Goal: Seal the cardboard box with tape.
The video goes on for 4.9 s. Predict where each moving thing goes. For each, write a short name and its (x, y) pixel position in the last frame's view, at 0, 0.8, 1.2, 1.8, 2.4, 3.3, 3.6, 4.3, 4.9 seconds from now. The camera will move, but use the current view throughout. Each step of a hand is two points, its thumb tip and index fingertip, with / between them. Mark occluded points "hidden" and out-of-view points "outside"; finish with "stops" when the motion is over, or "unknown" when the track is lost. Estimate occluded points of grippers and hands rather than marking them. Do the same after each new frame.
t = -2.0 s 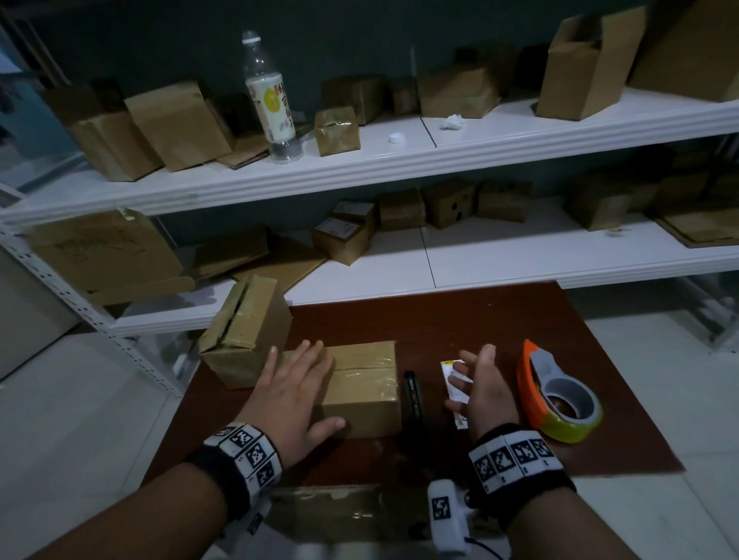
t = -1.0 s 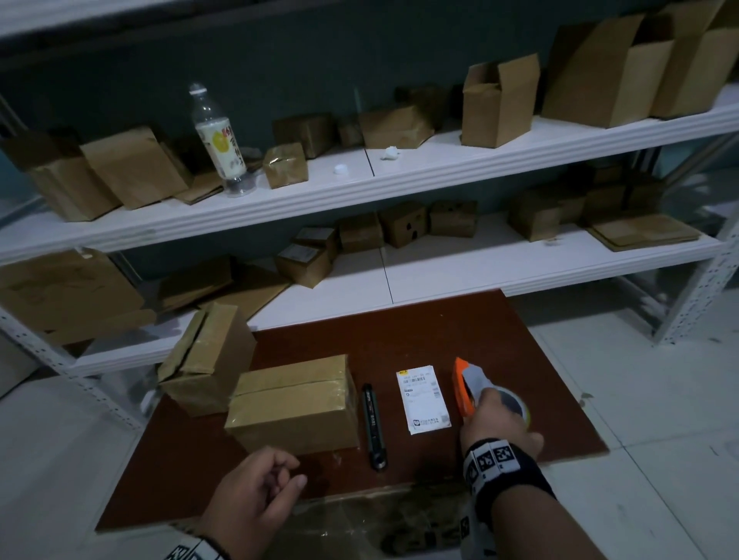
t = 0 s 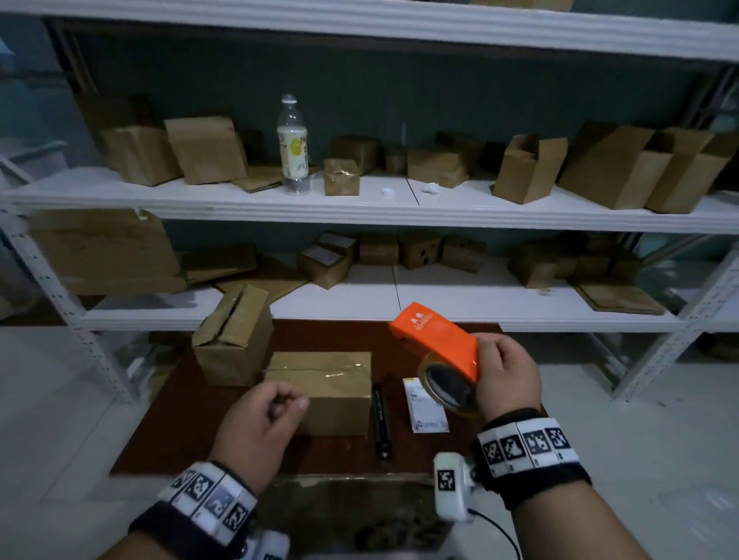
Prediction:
orange tape dispenser: (440, 356) (280, 408) (269, 387) (235, 382) (279, 359) (344, 347) (352, 361) (348, 361) (321, 365)
left hand: (304, 403)/(303, 406) (264, 361)/(283, 373) (210, 344)/(249, 357) (175, 338)/(222, 347) (246, 335)/(254, 357) (232, 353)/(237, 373) (260, 372)/(261, 392) (296, 361)/(285, 345) (261, 369)/(251, 359)
right hand: (485, 336)/(469, 339) (262, 364)/(292, 370) (221, 372)/(275, 360) (225, 348)/(261, 349) (264, 347)/(295, 334) (333, 338)/(355, 342) (338, 353)/(358, 353) (334, 349)/(355, 353) (308, 355)/(329, 356)

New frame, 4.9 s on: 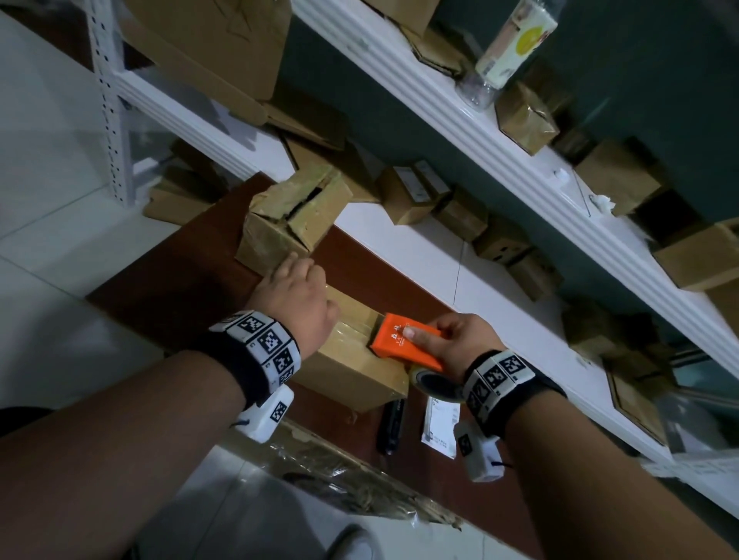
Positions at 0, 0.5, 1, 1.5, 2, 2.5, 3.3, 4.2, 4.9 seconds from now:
small closed cardboard box: (349, 352) (347, 359) (350, 356) (353, 355) (352, 356) (354, 355) (349, 351) (344, 351) (336, 341)
orange tape dispenser: (413, 349) (397, 340) (416, 341) (449, 357) (479, 373) (449, 373) (488, 431) (499, 422) (499, 422)
left hand: (330, 299)/(318, 275) (354, 300)/(336, 282) (351, 302)/(332, 296) (374, 316)/(332, 295) (375, 325)/(334, 294) (374, 323)/(333, 293) (361, 312)/(332, 301) (347, 304)/(338, 286) (314, 281)/(303, 264)
right hand: (403, 326)/(419, 338) (396, 324)/(411, 337) (412, 331)/(426, 332) (446, 348)/(458, 349) (469, 361)/(482, 363) (432, 365)/(463, 370) (485, 422)/(500, 443) (395, 325)/(386, 345) (396, 326)/(400, 339)

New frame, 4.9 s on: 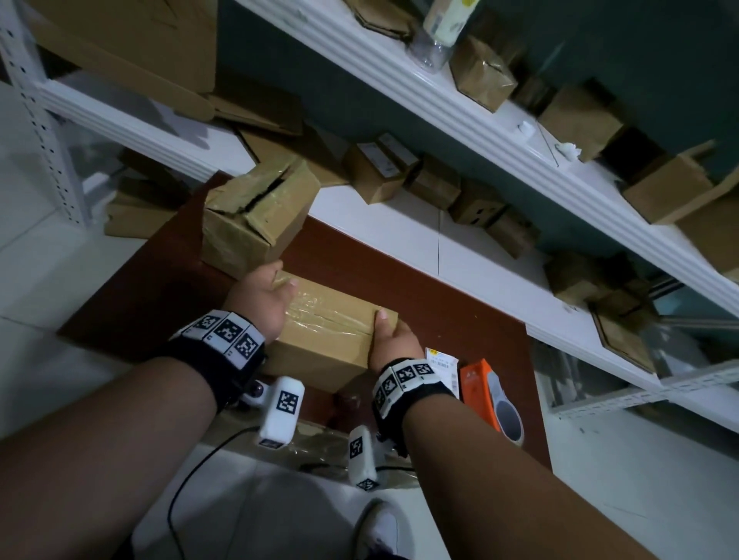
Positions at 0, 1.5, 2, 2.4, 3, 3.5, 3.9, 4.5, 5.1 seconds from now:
small closed cardboard box: (327, 331) (359, 322) (366, 324) stops
orange tape dispenser: (491, 402) (491, 402) (498, 405) (495, 400) (509, 385) (450, 435) (476, 437) (477, 461) (467, 426)
left hand: (293, 276)/(279, 261) (358, 332)/(326, 282) (369, 330)/(332, 279) (344, 290)/(331, 258) (378, 297)/(381, 307) (367, 316)/(367, 339) (342, 319)/(337, 333) (341, 355)/(328, 367) (324, 346)/(313, 348)
right hand: (383, 307)/(390, 319) (394, 322)/(402, 364) (476, 379)/(495, 392) (482, 394)/(505, 395) (456, 338)/(465, 325) (415, 360)/(437, 342) (442, 389)/(466, 365) (442, 414)/(462, 383) (434, 401)/(456, 378)

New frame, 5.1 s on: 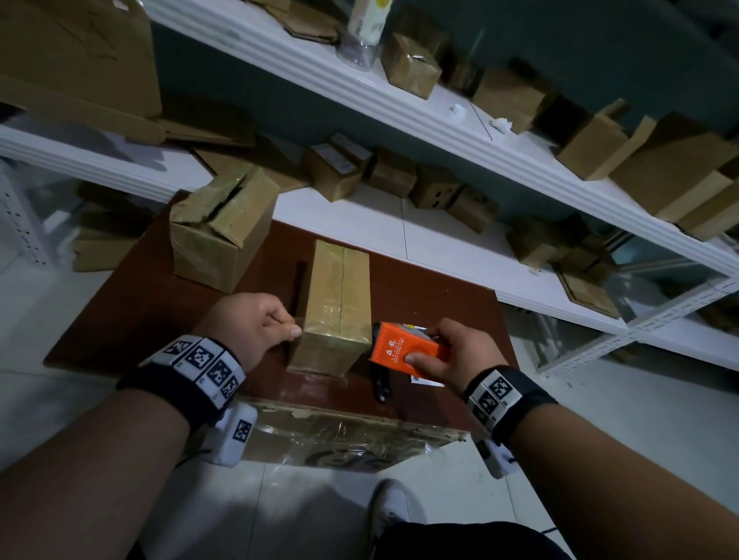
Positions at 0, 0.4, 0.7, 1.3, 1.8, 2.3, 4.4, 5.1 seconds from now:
small closed cardboard box: (335, 308) (335, 308) (335, 308) (340, 293) (340, 293) (338, 298) (351, 280) (345, 293)
orange tape dispenser: (410, 351) (401, 346) (400, 345) (426, 348) (427, 330) (435, 368) (447, 372) (447, 372)
left hand: (299, 329)/(289, 331) (296, 288)/(289, 281) (344, 332)/(356, 297) (347, 324)/(363, 303) (348, 327)/(361, 304) (271, 270)/(274, 286) (328, 282)/(317, 260) (314, 303)/(309, 304)
right hand: (406, 361)/(425, 339) (398, 351)/(417, 331) (396, 349)/(415, 329) (424, 351)/(445, 340) (422, 323)/(447, 329) (430, 339)/(439, 335) (365, 312)/(367, 301) (363, 335)/(372, 310)

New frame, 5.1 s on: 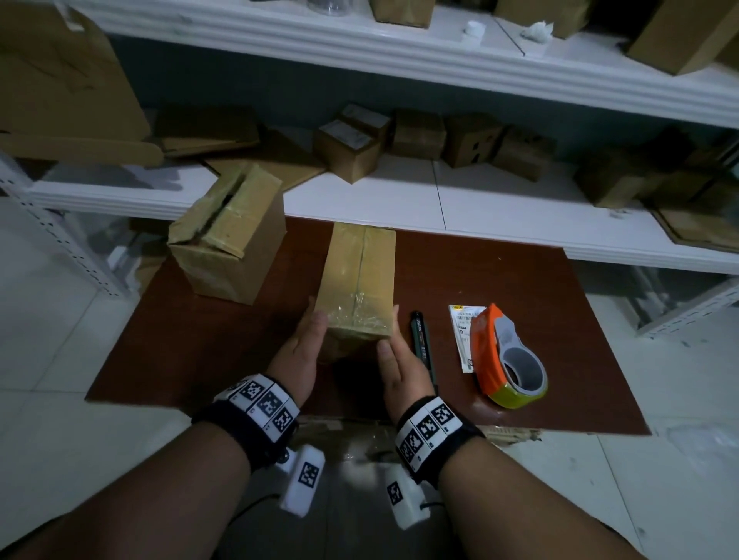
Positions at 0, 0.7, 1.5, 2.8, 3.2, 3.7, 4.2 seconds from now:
small closed cardboard box: (357, 289) (380, 331) (396, 336) (409, 327) (409, 324) (405, 329) (405, 329)
orange tape dispenser: (506, 359) (506, 359) (506, 359) (506, 359) (495, 338) (500, 341) (497, 307)
left hand: (319, 307)/(323, 306) (338, 328)/(337, 285) (335, 338)/(379, 307) (374, 385)/(380, 294) (392, 363)/(376, 293) (394, 360)/(377, 289) (398, 380)/(378, 295)
right hand: (383, 336)/(395, 302) (403, 373)/(409, 336) (483, 317)/(460, 310) (465, 326)/(454, 345) (508, 343)/(543, 340) (513, 369)/(525, 336) (542, 316)/(538, 314)

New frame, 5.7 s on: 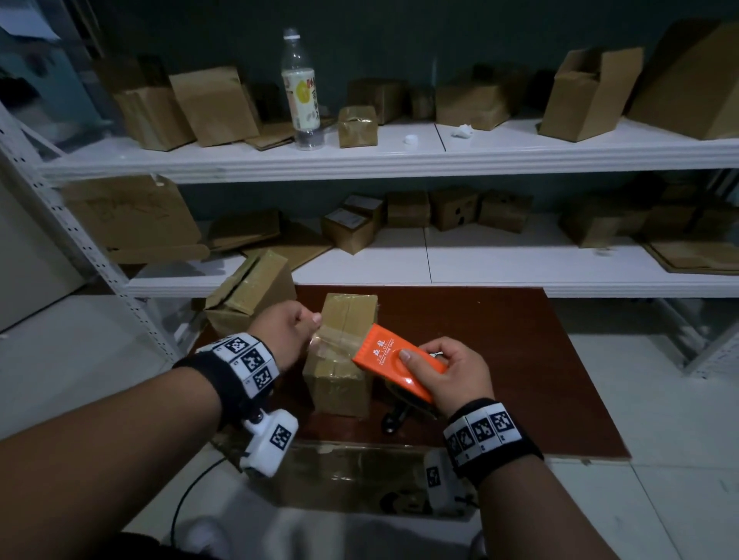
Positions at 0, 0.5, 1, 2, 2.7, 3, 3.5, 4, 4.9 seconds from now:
orange tape dispenser: (400, 365) (407, 372) (407, 377) (410, 376) (410, 379) (409, 380) (411, 383) (459, 356) (446, 381)
left hand: (320, 313)/(316, 331) (309, 320)/(302, 321) (307, 329)/(300, 331) (302, 328)/(294, 330) (300, 326)/(295, 325) (300, 329)/(295, 327) (312, 334)/(308, 332) (357, 341)/(348, 335) (292, 374)/(295, 362)
right hand: (402, 353)/(415, 357) (405, 367)/(421, 366) (405, 372)/(424, 372) (409, 373)/(426, 372) (410, 375)/(426, 373) (411, 375)/(427, 374) (412, 375)/(431, 377) (468, 348)/(482, 352) (341, 390)/(342, 341)

